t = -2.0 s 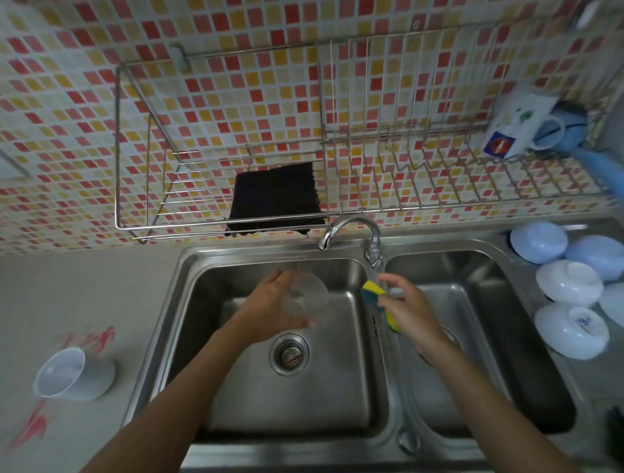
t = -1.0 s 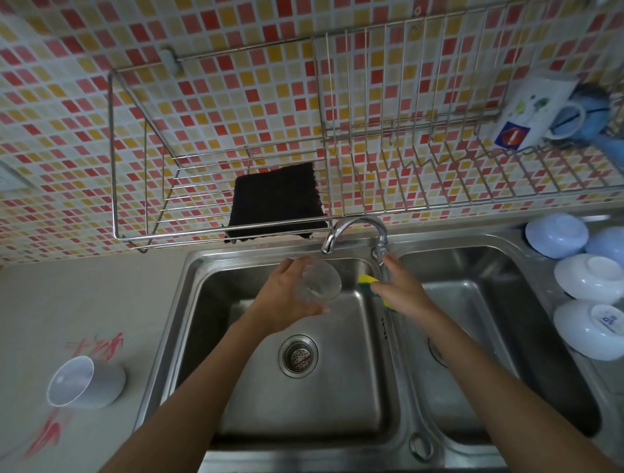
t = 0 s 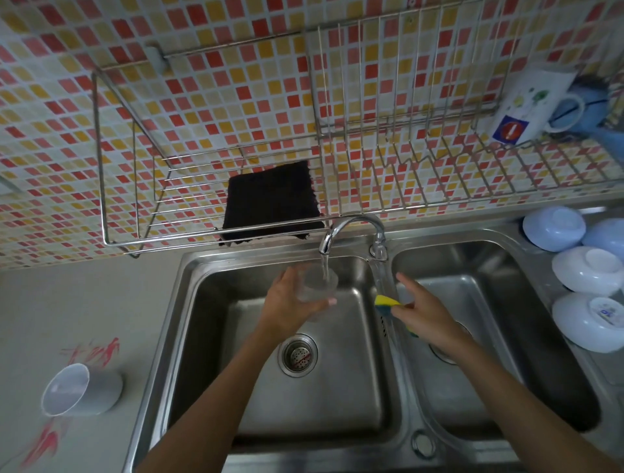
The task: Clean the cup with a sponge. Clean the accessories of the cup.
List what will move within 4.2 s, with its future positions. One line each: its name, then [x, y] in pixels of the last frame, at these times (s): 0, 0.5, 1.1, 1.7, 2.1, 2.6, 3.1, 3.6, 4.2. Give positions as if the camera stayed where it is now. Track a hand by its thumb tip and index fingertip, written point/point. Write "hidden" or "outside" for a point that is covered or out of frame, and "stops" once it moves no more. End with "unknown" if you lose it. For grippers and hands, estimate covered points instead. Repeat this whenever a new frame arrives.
clear plastic cup: [316, 282] [326, 281] [336, 273] [334, 283] [332, 289] [333, 304] [269, 302] [234, 329] [160, 349]
yellow and green sponge: [386, 304] [393, 312] [389, 308] [392, 305] [379, 286] [384, 280] [372, 276] [345, 305] [174, 199]
left hand: [334, 302]/[309, 266] [342, 298]/[316, 267] [351, 289]/[324, 254] [349, 300]/[323, 268] [347, 306]/[325, 269] [327, 321]/[320, 278] [288, 318]/[305, 283] [254, 352]/[276, 313] [186, 365]/[149, 317]
right hand: [392, 308]/[398, 272] [398, 309]/[388, 288] [392, 301]/[378, 283] [382, 298]/[379, 293] [370, 286]/[363, 266] [377, 271]/[372, 253] [367, 285]/[363, 263] [342, 318]/[333, 306] [148, 215]/[151, 202]

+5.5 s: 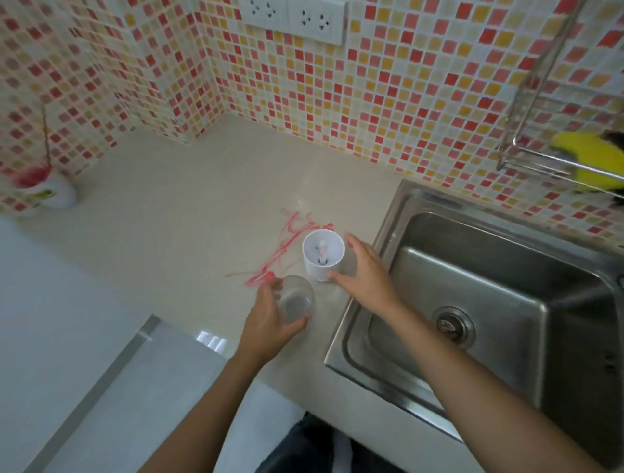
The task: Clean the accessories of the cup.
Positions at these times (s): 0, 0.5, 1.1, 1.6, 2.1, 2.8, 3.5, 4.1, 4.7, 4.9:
small white stick: [323, 249] [323, 247] [323, 244] [409, 202] [510, 204] hidden hidden [582, 285] [593, 270] [596, 271]
yellow and green sponge: [590, 159] [590, 159] [590, 159] [590, 159] [573, 145] [597, 250] [579, 267] [566, 279] [571, 272] [575, 266]
left hand: [311, 319]/[280, 281] [302, 247]/[313, 227] [308, 244]/[319, 241] [397, 188]/[398, 187] [482, 191]/[485, 195] [590, 254]/[597, 254] [571, 270]/[592, 288] [564, 275]/[565, 292] [579, 269]/[584, 262] [580, 242]/[575, 262]
right hand: [327, 277]/[346, 238] [311, 269]/[330, 230] [311, 272]/[333, 235] [531, 161]/[524, 148] [582, 150]/[595, 135] [615, 263]/outside [601, 286]/[614, 261] [575, 294]/[590, 265] [590, 286]/[593, 263] [585, 278]/[605, 247]

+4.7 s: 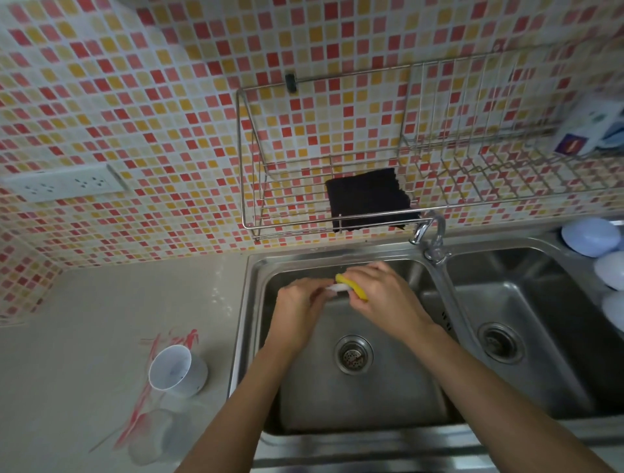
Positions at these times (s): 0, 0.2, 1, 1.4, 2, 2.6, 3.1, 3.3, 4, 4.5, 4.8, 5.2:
small white stick: [336, 288] [338, 287] [345, 287] [345, 283] [353, 287] [377, 288] [400, 276] [407, 275] [415, 275] [414, 272] [410, 269] [359, 302]
yellow and green sponge: [351, 285] [343, 283] [356, 285] [362, 275] [369, 276] [414, 287] [434, 274] [428, 276] [461, 287] [455, 289] [448, 294] [410, 284]
left hand: [332, 290]/[335, 283] [326, 270]/[334, 283] [337, 278]/[343, 288] [337, 284]/[336, 279] [338, 279]/[347, 294] [357, 282]/[360, 286] [394, 271]/[390, 266] [402, 268]/[398, 263] [411, 263]/[412, 257] [410, 258]/[408, 253] [399, 256]/[396, 253] [345, 292]/[339, 293]
right hand: [355, 294]/[346, 277] [340, 293]/[337, 267] [359, 295]/[350, 278] [356, 284]/[358, 259] [370, 293]/[374, 270] [413, 294]/[415, 271] [434, 274]/[442, 254] [425, 275]/[435, 253] [459, 285]/[478, 261] [455, 290]/[468, 267] [452, 283]/[445, 267] [400, 271]/[400, 263]

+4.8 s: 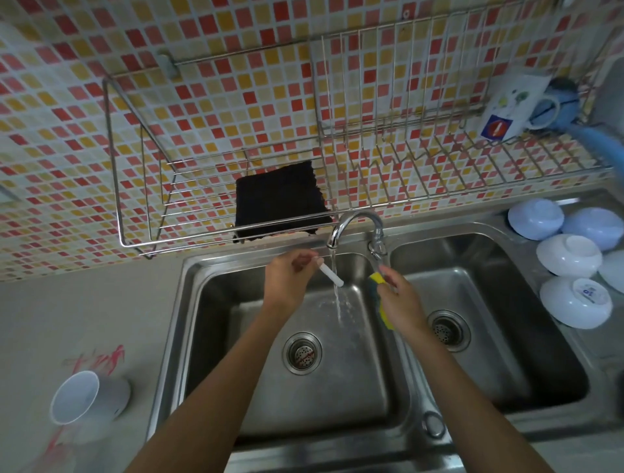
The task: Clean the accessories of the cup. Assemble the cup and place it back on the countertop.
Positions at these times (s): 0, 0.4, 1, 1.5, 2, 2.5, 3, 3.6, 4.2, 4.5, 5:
clear plastic cup: [49, 461] [49, 461] [49, 461] [49, 461] [49, 461] [49, 461] [49, 461] [49, 461] [49, 461] [49, 461] outside
white cup-shaped cover: [89, 399] [89, 399] [89, 399] [89, 399] [89, 399] [89, 399] [89, 399] [89, 399] [90, 396] [87, 396] [95, 431]
small white stick: [331, 274] [280, 311] [273, 317] [272, 316] [272, 313] [231, 337] [180, 366] [118, 389] [65, 408] [64, 418] [61, 436]
yellow and green sponge: [381, 294] [341, 286] [342, 283] [368, 272] [376, 270] [353, 314] [181, 189] [219, 198] stops
left hand: [318, 260]/[316, 257] [263, 303]/[259, 302] [253, 310]/[251, 311] [253, 309]/[250, 310] [252, 311]/[248, 299] [251, 353]/[250, 346] [161, 366]/[164, 358] [18, 412]/[24, 408] [52, 403]/[57, 402] [70, 401]/[74, 392] outside/[52, 455]
right hand: [381, 284]/[376, 266] [327, 274]/[330, 263] [332, 261]/[326, 274] [362, 248]/[358, 251] [374, 243]/[369, 245] [347, 321]/[349, 316] [156, 201]/[181, 178] [124, 259]/[119, 239] [68, 446]/[102, 372] [54, 440]/[77, 380] [79, 470]/[95, 410]

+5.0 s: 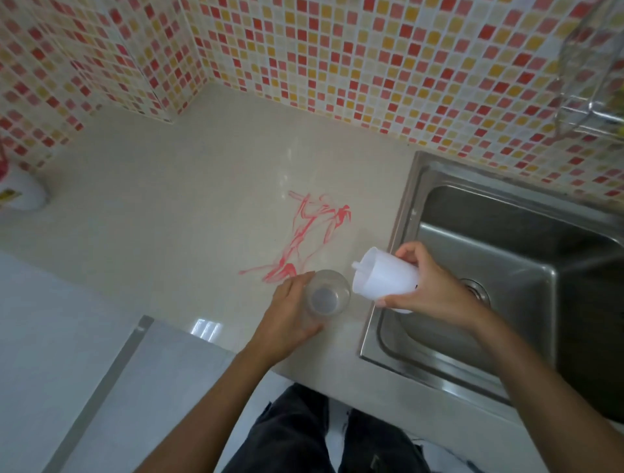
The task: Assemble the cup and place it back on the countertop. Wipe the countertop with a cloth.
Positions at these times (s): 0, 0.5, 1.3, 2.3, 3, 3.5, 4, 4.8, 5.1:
white cup-shaped cover: [385, 278] [339, 271] [338, 272] [344, 278] [344, 278] [344, 278] [344, 278] [333, 270] [257, 189]
black cloth: outside outside outside outside outside outside [533, 227] [376, 301] [295, 311]
left hand: [327, 324]/[313, 273] [345, 302]/[333, 264] [342, 297]/[338, 259] [475, 210]/[468, 146] [601, 187]/outside outside [372, 224]/[363, 188] [349, 292]/[333, 243] [287, 220]/[241, 172]
right hand: [379, 305]/[395, 260] [332, 295]/[340, 236] [325, 296]/[340, 240] [605, 209]/outside outside outside [585, 220]/[573, 227] [350, 298]/[362, 277] [262, 323]/[267, 295]

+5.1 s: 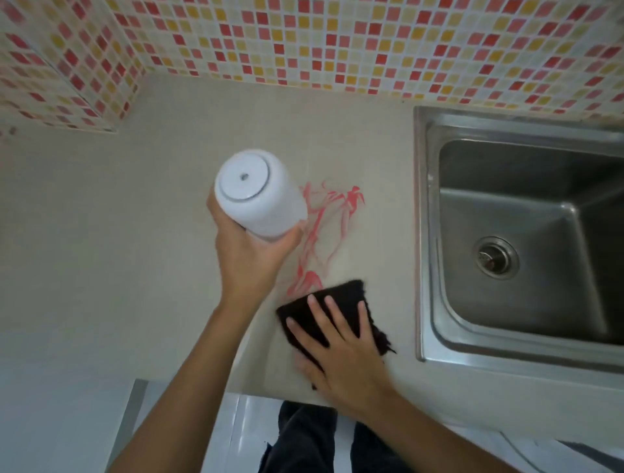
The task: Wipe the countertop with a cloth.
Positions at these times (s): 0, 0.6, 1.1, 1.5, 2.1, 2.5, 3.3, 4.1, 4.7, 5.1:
white cup-shaped cover: [259, 193] [162, 178] [163, 161] [189, 163] [186, 150] [189, 125] [158, 140] [180, 162] [169, 156] [188, 158]
black cloth: [331, 327] [306, 304] [267, 274] [368, 193] [323, 193] [307, 247] [236, 284] [257, 269] [291, 218] [354, 187]
left hand: [308, 224]/[232, 175] [213, 201]/[137, 171] [212, 183]/[135, 162] [236, 189]/[166, 161] [232, 174]/[161, 146] [231, 150]/[159, 118] [207, 161]/[132, 139] [225, 182]/[153, 157] [215, 180]/[143, 159] [232, 178]/[179, 167]
right hand: [301, 354]/[295, 317] [274, 320]/[278, 284] [233, 281]/[243, 248] [336, 192]/[349, 169] [288, 187]/[307, 164] [272, 247]/[286, 216] [199, 292]/[207, 257] [220, 277]/[223, 243] [258, 218]/[270, 188] [323, 181]/[335, 157]

